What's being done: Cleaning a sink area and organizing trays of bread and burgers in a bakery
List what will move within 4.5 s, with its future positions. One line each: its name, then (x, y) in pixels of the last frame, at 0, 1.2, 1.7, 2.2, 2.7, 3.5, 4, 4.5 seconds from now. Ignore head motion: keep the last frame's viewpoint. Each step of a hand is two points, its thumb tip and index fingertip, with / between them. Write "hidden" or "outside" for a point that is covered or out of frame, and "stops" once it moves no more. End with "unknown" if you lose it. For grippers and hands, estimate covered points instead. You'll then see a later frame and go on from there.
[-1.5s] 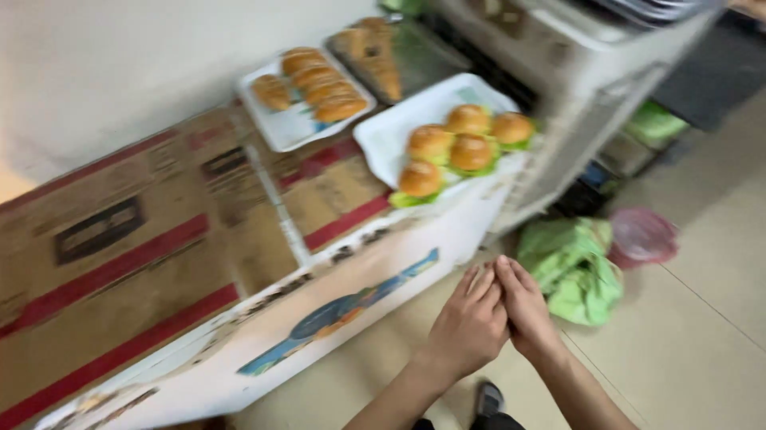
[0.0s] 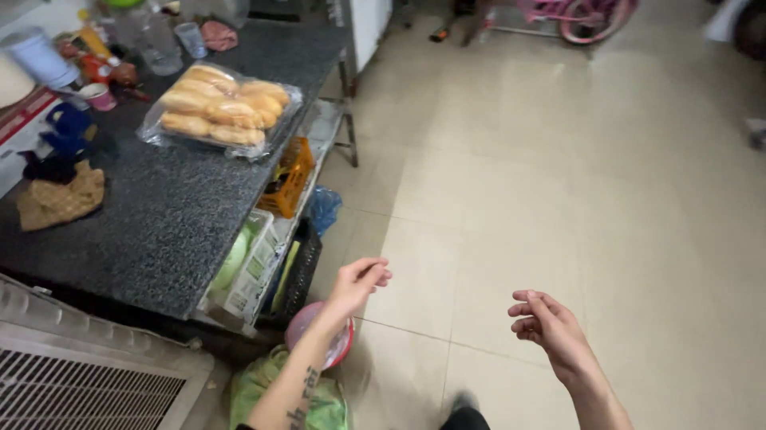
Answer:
plastic-wrapped tray of bread rolls: (220, 110) (243, 93) (239, 73) (249, 56) (272, 79) (460, 279) outside hidden
left hand: (381, 267)/(387, 264) (252, 174)/(255, 178) (251, 160)/(257, 169) (253, 140)/(264, 151) (311, 172)/(319, 173) (551, 340)/(537, 323) unknown
right hand: (531, 296)/(515, 298) (352, 76)/(351, 87) (300, 89)/(309, 100) (287, 72)/(295, 90) (300, 104)/(305, 116) (359, 269)/(361, 282) outside outside

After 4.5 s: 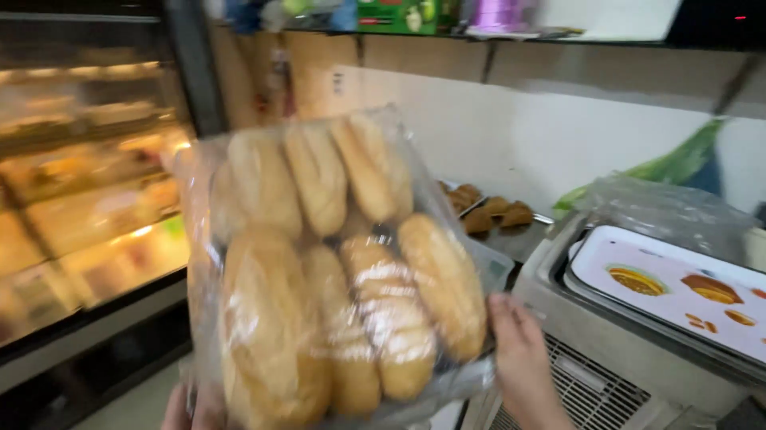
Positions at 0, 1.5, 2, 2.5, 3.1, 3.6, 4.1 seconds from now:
plastic-wrapped tray of bread rolls: (335, 265) (585, 9) (590, 19) (580, 22) hidden hidden hidden
left hand: (225, 342)/(236, 324) (507, 16)/(516, 14) (518, 16)/(522, 19) outside/(497, 1) (443, 190)/(458, 165) outside outside
right hand: (495, 297)/(481, 298) (672, 26)/(660, 26) (670, 29)/(662, 34) (645, 17)/(663, 34) (450, 171)/(465, 177) outside unknown

